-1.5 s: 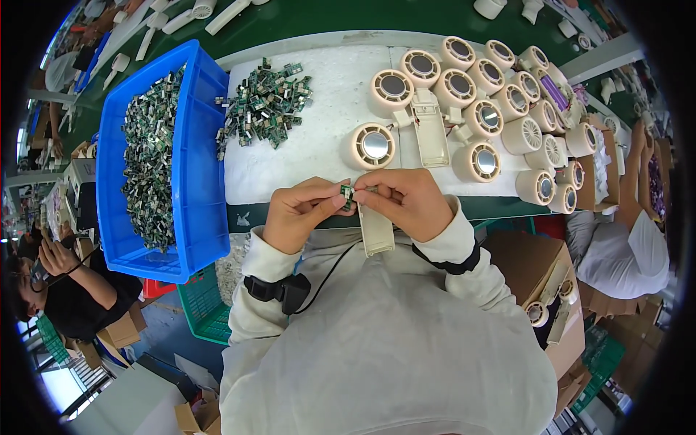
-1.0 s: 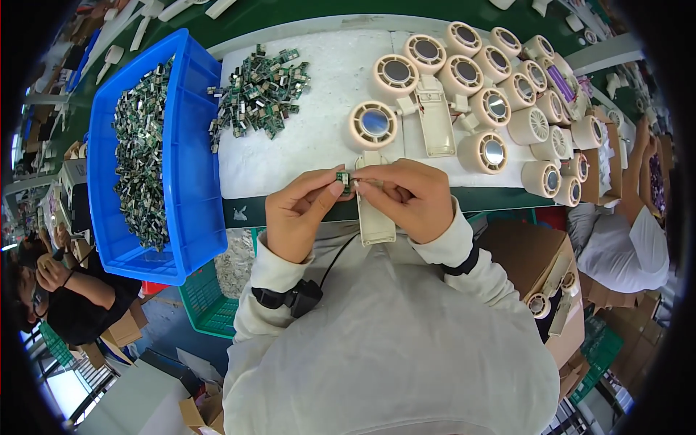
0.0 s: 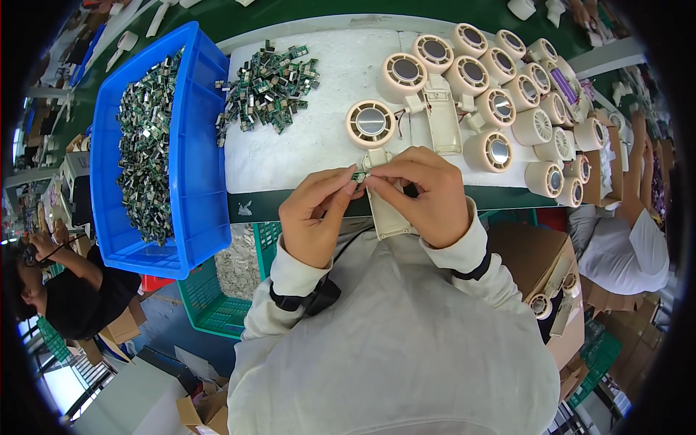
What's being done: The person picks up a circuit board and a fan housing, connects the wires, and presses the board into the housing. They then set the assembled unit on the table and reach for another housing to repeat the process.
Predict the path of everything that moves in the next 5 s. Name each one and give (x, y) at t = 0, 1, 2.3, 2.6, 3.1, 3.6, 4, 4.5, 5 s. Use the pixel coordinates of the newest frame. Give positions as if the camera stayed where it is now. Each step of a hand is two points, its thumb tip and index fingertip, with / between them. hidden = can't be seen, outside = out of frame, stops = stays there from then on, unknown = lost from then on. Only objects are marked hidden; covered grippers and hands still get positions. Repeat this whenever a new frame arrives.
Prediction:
cream fan housing: (381, 172) (379, 161) outside stops
cream fan housing: hidden hidden outside outside (377, 159) (367, 135) (352, 135) (351, 139) (340, 137)
small green circuit board: hidden hidden hidden hidden (248, 156) (323, 170) (299, 147) (312, 145) (302, 157)
left hand: (349, 189)/(353, 166) (341, 193)/(345, 168) (241, 161)/(229, 142) (242, 163)/(235, 148) (250, 166)/(245, 149) (316, 175)/(322, 161) (301, 161)/(303, 147) (314, 155)/(307, 146) (309, 167)/(305, 160)
right hand: (377, 186)/(377, 172) (372, 187)/(373, 181) outside outside (398, 222)/(387, 205) (394, 183)/(376, 167) (362, 209)/(359, 191) (352, 216)/(350, 209) (336, 173)/(339, 158)

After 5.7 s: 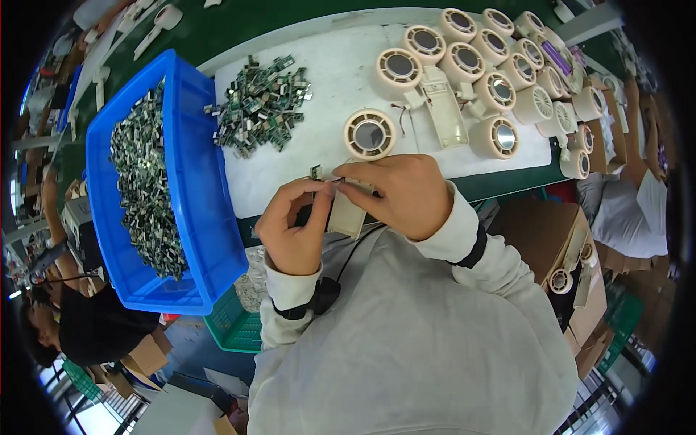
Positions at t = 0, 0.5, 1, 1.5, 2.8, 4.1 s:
cream fan housing: (357, 174) (366, 169) (355, 165) (384, 174) (363, 160) (396, 175)
small green circuit board: (318, 174) (336, 175) (326, 177) (329, 172) (294, 144) (364, 177)
left hand: (330, 193)/(318, 184) (348, 196)/(336, 181) (326, 187)/(320, 180) (328, 184)/(327, 174) (301, 156)/(285, 133) (356, 189)/(364, 164)
right hand: (349, 190)/(344, 175) (356, 182)/(352, 172) (343, 189)/(338, 174) (348, 201)/(349, 184) (344, 187)/(346, 172) (385, 183)/(381, 169)

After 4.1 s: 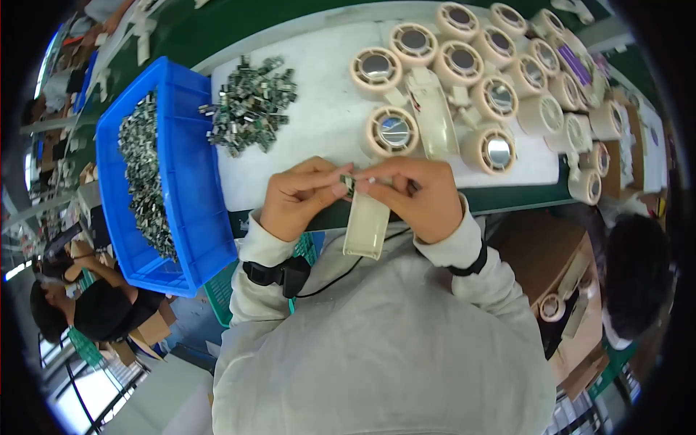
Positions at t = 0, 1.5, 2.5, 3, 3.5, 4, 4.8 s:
cream fan housing: hidden (662, 268) (662, 268) (650, 164) (557, 161) stops
small green circuit board: (347, 183) (320, 165) (331, 176) (332, 176) (334, 177) (352, 176) (352, 178)
left hand: (339, 194)/(349, 169) (317, 175)/(318, 155) (327, 181)/(329, 164) (327, 184)/(330, 166) (327, 184)/(330, 165) (341, 184)/(348, 164) (344, 191)/(350, 174)
right hand: (367, 191)/(365, 177) (548, 219)/(565, 206) (620, 156)/(643, 182) (635, 143)/(653, 165) (522, 181)/(555, 154) (436, 224)/(443, 199) (364, 192)/(366, 179)

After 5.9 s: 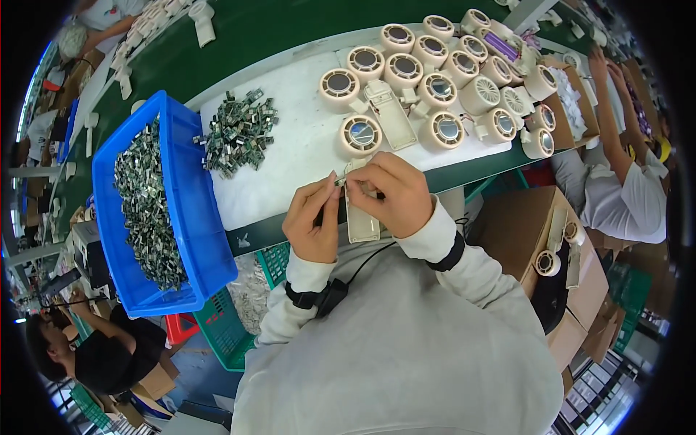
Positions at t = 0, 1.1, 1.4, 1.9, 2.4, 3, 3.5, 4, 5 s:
cream fan housing: (361, 174) (314, 19) outside (296, 12) outside stops
cream fan housing: hidden (573, 28) (573, 28) (544, 6) hidden (404, 180) (339, 176) (329, 176) (353, 170)
small green circuit board: (339, 182) (240, 50) (256, 29) (246, 48) hidden hidden hidden hidden hidden
left hand: (333, 194)/(333, 174) (243, 56)/(242, 41) (269, 28)/(269, 18) (254, 53)/(252, 40) (277, 14)/(268, 2) (392, 210)/(384, 170) (328, 194)/(322, 186) (324, 192)/(316, 188) (292, 179)/(280, 167)
right hand: (354, 187)/(355, 179) (591, 65)/(590, 60) (564, 41)/(567, 43) (541, 21)/(544, 16) unknown

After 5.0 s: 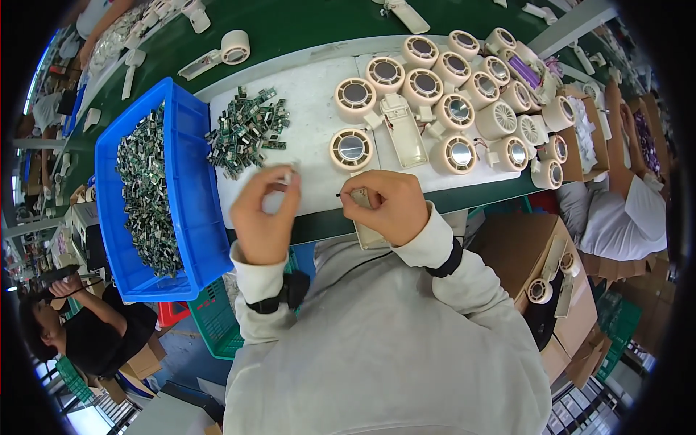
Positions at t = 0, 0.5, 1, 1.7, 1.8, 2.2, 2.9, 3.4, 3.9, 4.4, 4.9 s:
cream fan housing: (361, 185) (363, 189) (361, 188) (360, 181) (360, 181) (360, 181) (363, 175) (359, 182) (343, 138) outside outside
cream fan housing: (217, 55) (217, 55) (217, 55) (217, 55) (217, 55) (217, 55) (217, 55) (217, 55) (217, 55) (217, 55) outside
small green circuit board: (291, 174) (336, 196) (337, 198) (335, 185) (333, 185) (336, 192) (344, 180) (332, 191) (394, 51) outside hidden
left hand: (298, 184)/(287, 170) (328, 206)/(330, 183) (328, 208)/(333, 187) (330, 197)/(336, 182) (327, 195)/(332, 178) (329, 198)/(333, 181) (338, 194)/(338, 172) (323, 206)/(327, 185) (269, 191)/(257, 170) (264, 199)/(256, 187) (262, 193)/(257, 183)
right hand: (348, 203)/(350, 194) (351, 202)/(352, 193) (352, 204)/(350, 194) (357, 199)/(352, 187) (359, 199)/(354, 187) (354, 208)/(347, 199) (361, 186)/(358, 175) (347, 200)/(347, 191) (362, 125)/(357, 116) outside (355, 20)/outside

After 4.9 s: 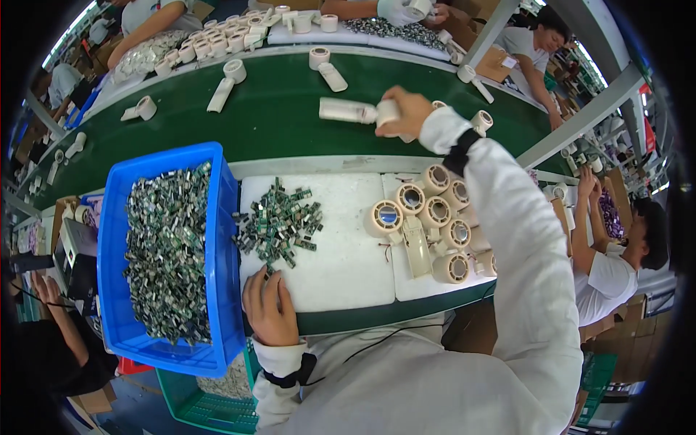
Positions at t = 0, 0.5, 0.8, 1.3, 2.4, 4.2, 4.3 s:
cream fan housing: (362, 111) (361, 293) (355, 290) (355, 283) (362, 289) (360, 298) (360, 297)
small green circuit board: hidden (287, 290) (318, 301) (335, 309) (324, 291) (338, 299) (337, 298)
left hand: (278, 284)/(275, 274) (273, 283)/(274, 271) (314, 302)/(312, 285) (338, 317)/(339, 297) (329, 294)/(324, 280) (332, 307)/(338, 291) (332, 307)/(337, 291)
right hand: (379, 134)/(383, 101) (365, 279)/(348, 249) (356, 266)/(349, 243) (354, 294)/(348, 284) (351, 297)/(352, 288) (351, 314)/(344, 305) (351, 314)/(345, 305)

